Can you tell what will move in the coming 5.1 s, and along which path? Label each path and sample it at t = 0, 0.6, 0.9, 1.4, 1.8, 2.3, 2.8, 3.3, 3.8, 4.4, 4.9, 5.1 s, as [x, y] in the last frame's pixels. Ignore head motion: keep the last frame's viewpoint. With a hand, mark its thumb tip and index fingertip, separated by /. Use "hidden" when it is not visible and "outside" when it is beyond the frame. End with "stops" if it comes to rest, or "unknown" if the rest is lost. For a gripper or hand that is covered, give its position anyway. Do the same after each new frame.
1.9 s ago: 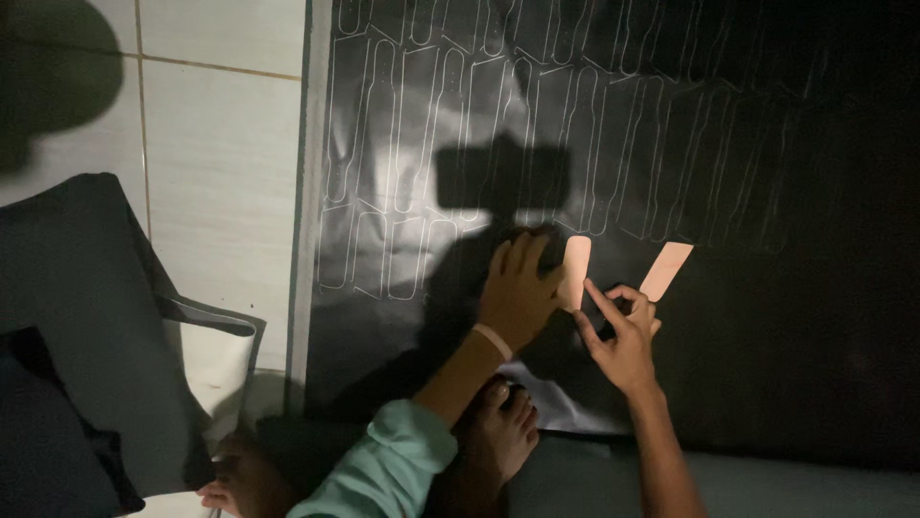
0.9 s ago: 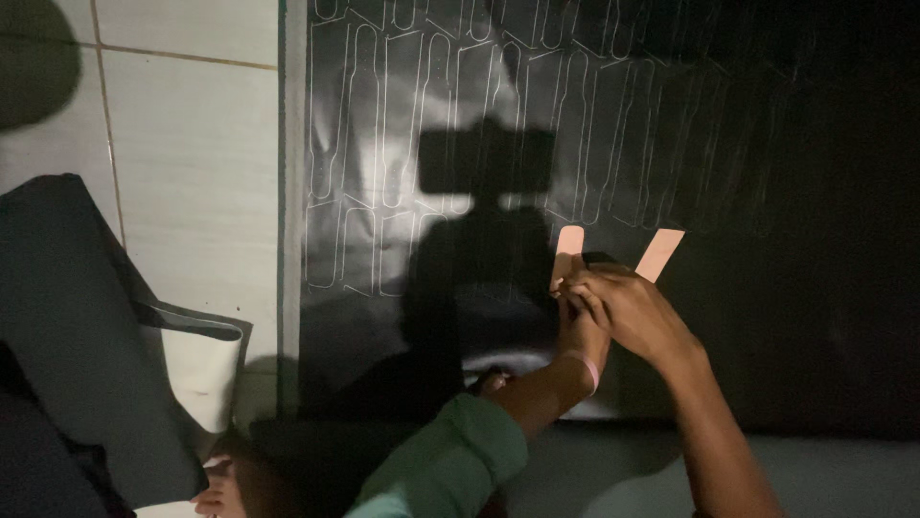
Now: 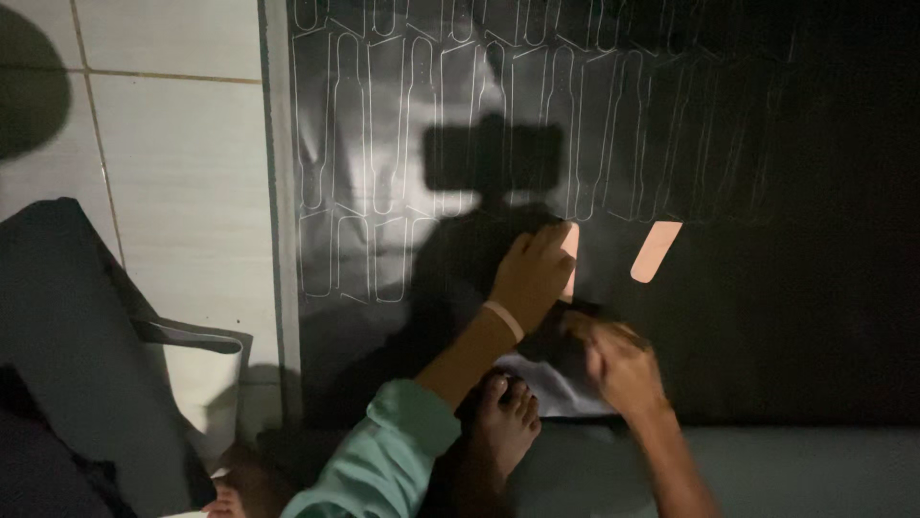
peach card template with one rounded and one slanted end: [569, 260] [551, 218] [540, 208] [578, 261] [575, 263] [577, 260] [575, 259] [567, 258] [569, 256] [577, 247] [585, 253] [578, 255]
peach card template with one rounded and one slanted end: [655, 250] [624, 241] [642, 278] [736, 361] stops
thin marking pen: [589, 321] [689, 299] hidden hidden hidden hidden hidden hidden hidden [647, 222] hidden hidden
left hand: [562, 271]/[562, 263] [557, 255]/[555, 258] [569, 289]/[566, 262] [546, 289]/[559, 265] [544, 285]/[563, 263] [550, 286]/[564, 259] [566, 293]/[561, 263] [565, 288]/[573, 261] [577, 315]/[596, 290] [592, 284]/[592, 254] [573, 272]/[587, 257] [572, 269]/[572, 261]
right hand: [598, 341]/[594, 326] [616, 282]/[627, 250] [631, 302]/[656, 268] [585, 306]/[603, 260] [574, 305]/[589, 262] [573, 304]/[589, 263] [570, 304]/[587, 263] [645, 246]/[636, 228] [608, 294]/[575, 272] [656, 235]/[637, 217] [616, 324]/[600, 305] [607, 325]/[588, 306]

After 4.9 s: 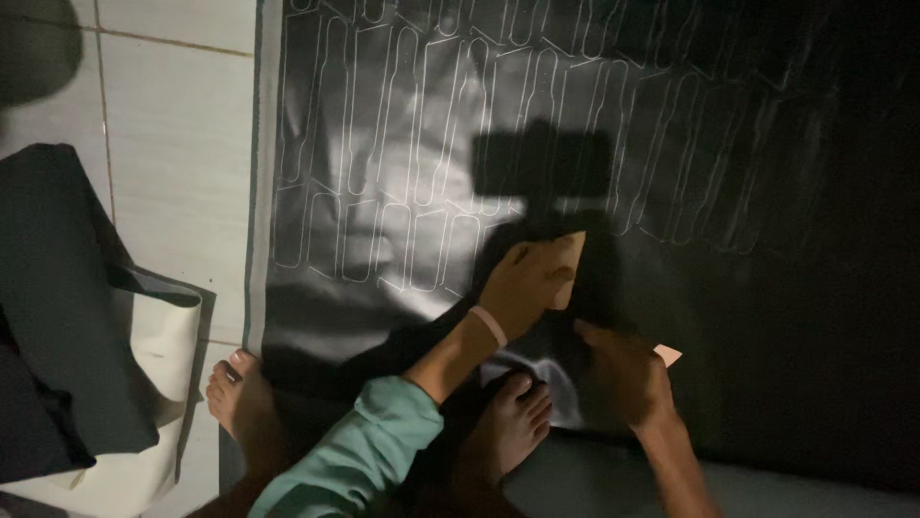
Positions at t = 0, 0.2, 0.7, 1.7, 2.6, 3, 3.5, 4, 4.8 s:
peach card template with one rounded and one slanted end: [568, 269] [561, 270] [572, 266] [603, 278] [605, 275] [607, 274] [606, 276] [603, 264] [606, 275]
thin marking pen: hidden hidden hidden hidden hidden hidden hidden [647, 247] [647, 334]
left hand: [556, 287]/[569, 273] [554, 284]/[555, 277] [568, 273]/[564, 246] [563, 292]/[591, 273] [599, 286]/[600, 265] [606, 320]/[619, 291] [629, 334]/[635, 294] [613, 302]/[610, 288] [598, 284]/[598, 266]
right hand: [595, 341]/[580, 321] [588, 342]/[570, 321] [642, 329]/[635, 318] [599, 328]/[616, 293] [605, 328]/[619, 290] [653, 313]/[642, 301] [646, 286]/[632, 273] [658, 260]/[644, 248] [652, 345]/[641, 334]

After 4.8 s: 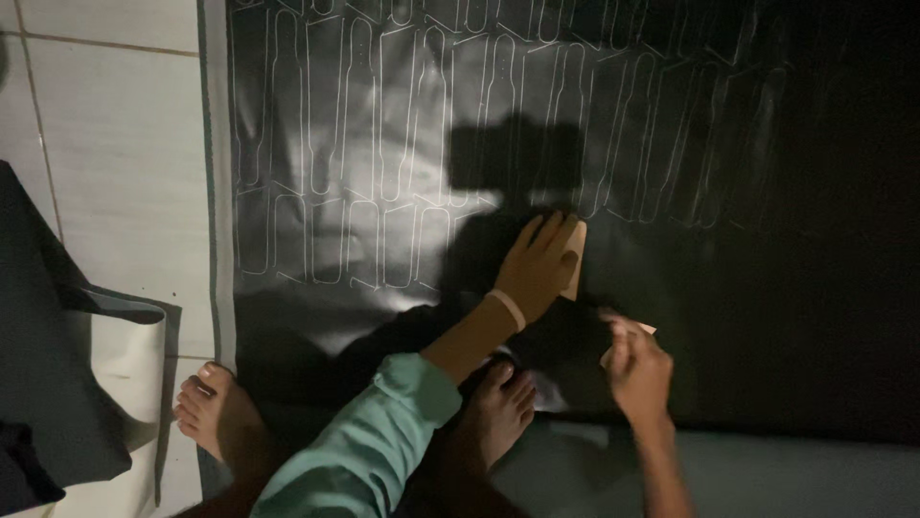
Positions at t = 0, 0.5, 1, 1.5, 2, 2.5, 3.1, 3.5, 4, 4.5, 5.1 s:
peach card template with one rounded and one slanted end: [574, 260] [596, 262] [591, 264] [594, 261] [594, 261] [593, 261] [592, 253] [596, 254] [601, 247] [601, 250] [591, 248]
thin marking pen: [615, 318] hidden hidden hidden hidden hidden hidden hidden [644, 227] [624, 313] [657, 311]
left hand: [566, 270]/[565, 252] [599, 342]/[600, 313] [561, 294]/[577, 264] [561, 294]/[580, 262] [561, 293]/[579, 262] [569, 288]/[576, 261] [613, 303]/[614, 274] [596, 288]/[614, 272] [604, 298]/[605, 273] [580, 270]/[595, 253] [584, 230]/[577, 224]
right hand: [620, 328]/[610, 318] [621, 315]/[635, 288] [586, 311]/[605, 269] [586, 309]/[605, 267] [584, 309]/[604, 265] [586, 308]/[604, 266] [613, 305]/[599, 292] [624, 279]/[608, 262] [662, 234]/[647, 225] [632, 325]/[625, 314] [671, 305]/[665, 305]

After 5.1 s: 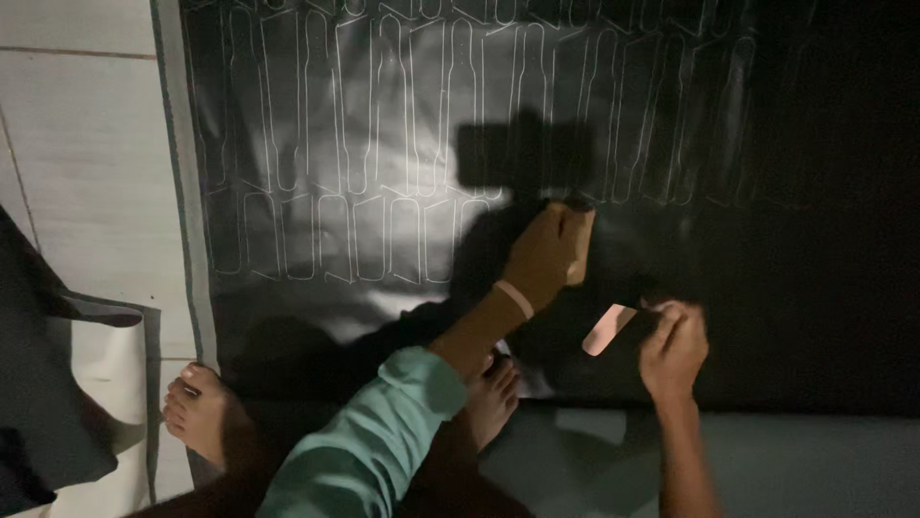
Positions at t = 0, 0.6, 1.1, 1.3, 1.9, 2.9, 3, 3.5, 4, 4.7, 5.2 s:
peach card template with one rounded and one slanted end: [581, 246] [562, 304] [562, 304] [562, 304] [562, 304] [490, 296] [486, 289] [479, 280] [483, 278] [502, 265] [490, 272]
peach card template with one rounded and one slanted end: [608, 329] [460, 304] [392, 293] [312, 309] [301, 313] stops
left hand: [578, 229]/[571, 223] [583, 346]/[597, 322] [405, 314]/[417, 282] [363, 327]/[371, 289] [450, 380]/[451, 365] [481, 298]/[498, 270] [481, 296]/[497, 270] [478, 293]/[497, 269] [489, 300]/[497, 268] [567, 332]/[572, 291] [550, 292]/[537, 259]
right hand: [668, 301]/[663, 302] [566, 382]/[589, 372] [575, 408]/[586, 392] [562, 405]/[578, 396] [545, 389]/[561, 372] [521, 311]/[531, 274] [522, 313]/[531, 276] [519, 312]/[528, 278] [520, 309]/[531, 275] [526, 290]/[508, 279] [537, 261]/[519, 249]

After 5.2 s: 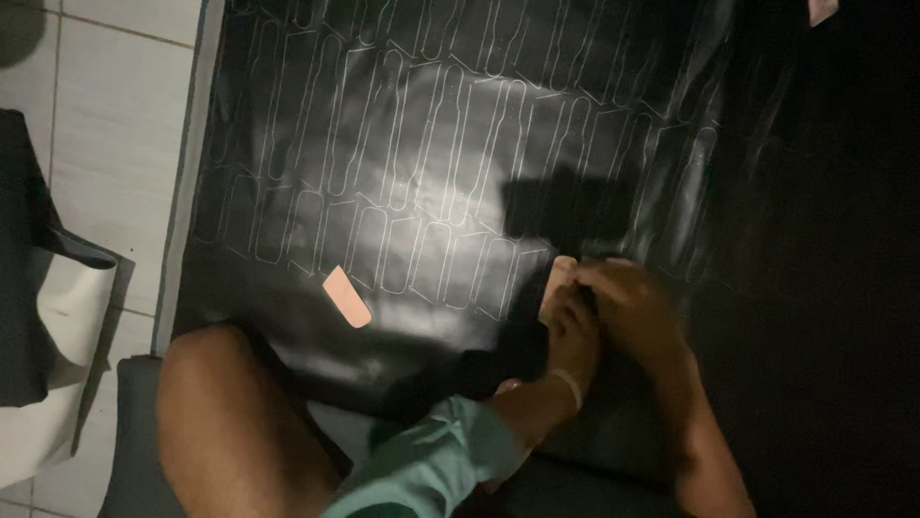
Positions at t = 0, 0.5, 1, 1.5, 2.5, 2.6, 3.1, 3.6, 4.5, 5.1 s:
peach card template with one rounded and one slanted end: [558, 288] [563, 288] [564, 294] [586, 303] stops
left hand: [584, 323]/[577, 289] [548, 310]/[564, 284] [547, 304]/[556, 292] [576, 385]/[579, 354] [544, 319]/[571, 300] [544, 321]/[568, 302] [559, 328]/[565, 299] [595, 352]/[605, 320] [593, 336]/[593, 307] [566, 315]/[586, 292]
right hand: [590, 287]/[575, 273] [586, 359]/[572, 340] [594, 374]/[583, 352] [605, 357]/[621, 335] [568, 348]/[594, 310] [568, 347]/[594, 310] [564, 346]/[590, 310] [630, 315]/[620, 299] [650, 293]/[629, 272] [614, 370]/[595, 349]

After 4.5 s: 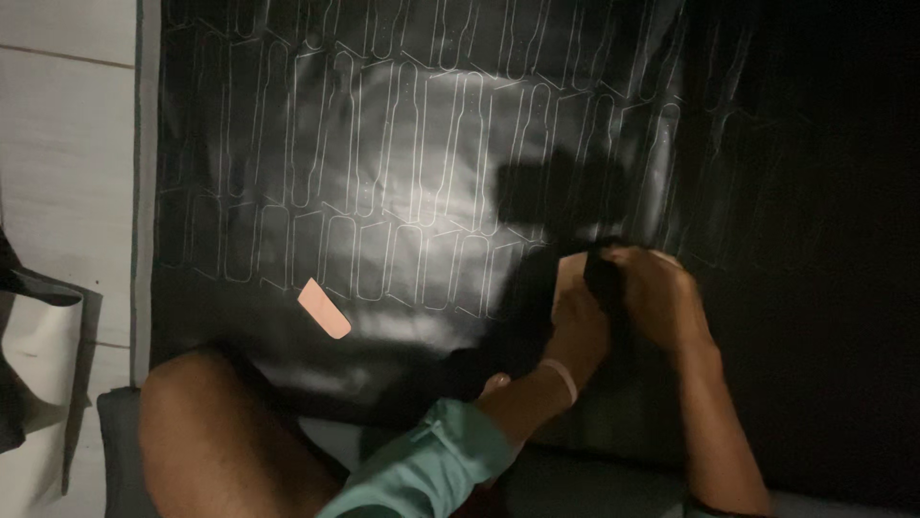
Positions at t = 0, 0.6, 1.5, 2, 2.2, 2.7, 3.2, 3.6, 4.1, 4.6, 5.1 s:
peach card template with one rounded and one slanted end: [569, 285] [567, 287] [591, 293] [589, 294] [590, 295] [592, 291] [591, 291] [594, 286] [592, 287] [593, 280] [600, 288]
left hand: [581, 321]/[579, 292] [551, 303]/[569, 278] [583, 334]/[594, 327] [559, 311]/[575, 288] [558, 313]/[579, 287] [559, 313]/[578, 288] [564, 312]/[580, 293] [596, 330]/[587, 301] [601, 360]/[619, 336] [610, 324]/[615, 294] [592, 300]/[595, 289]
right hand: [632, 274]/[609, 255] [603, 353]/[582, 335] [625, 340]/[635, 321] [590, 342]/[604, 310] [589, 341]/[604, 312] [586, 337]/[604, 309] [588, 339]/[604, 310] [607, 328]/[631, 298] [619, 340]/[590, 315] [652, 290]/[637, 271] [625, 367]/[607, 348]

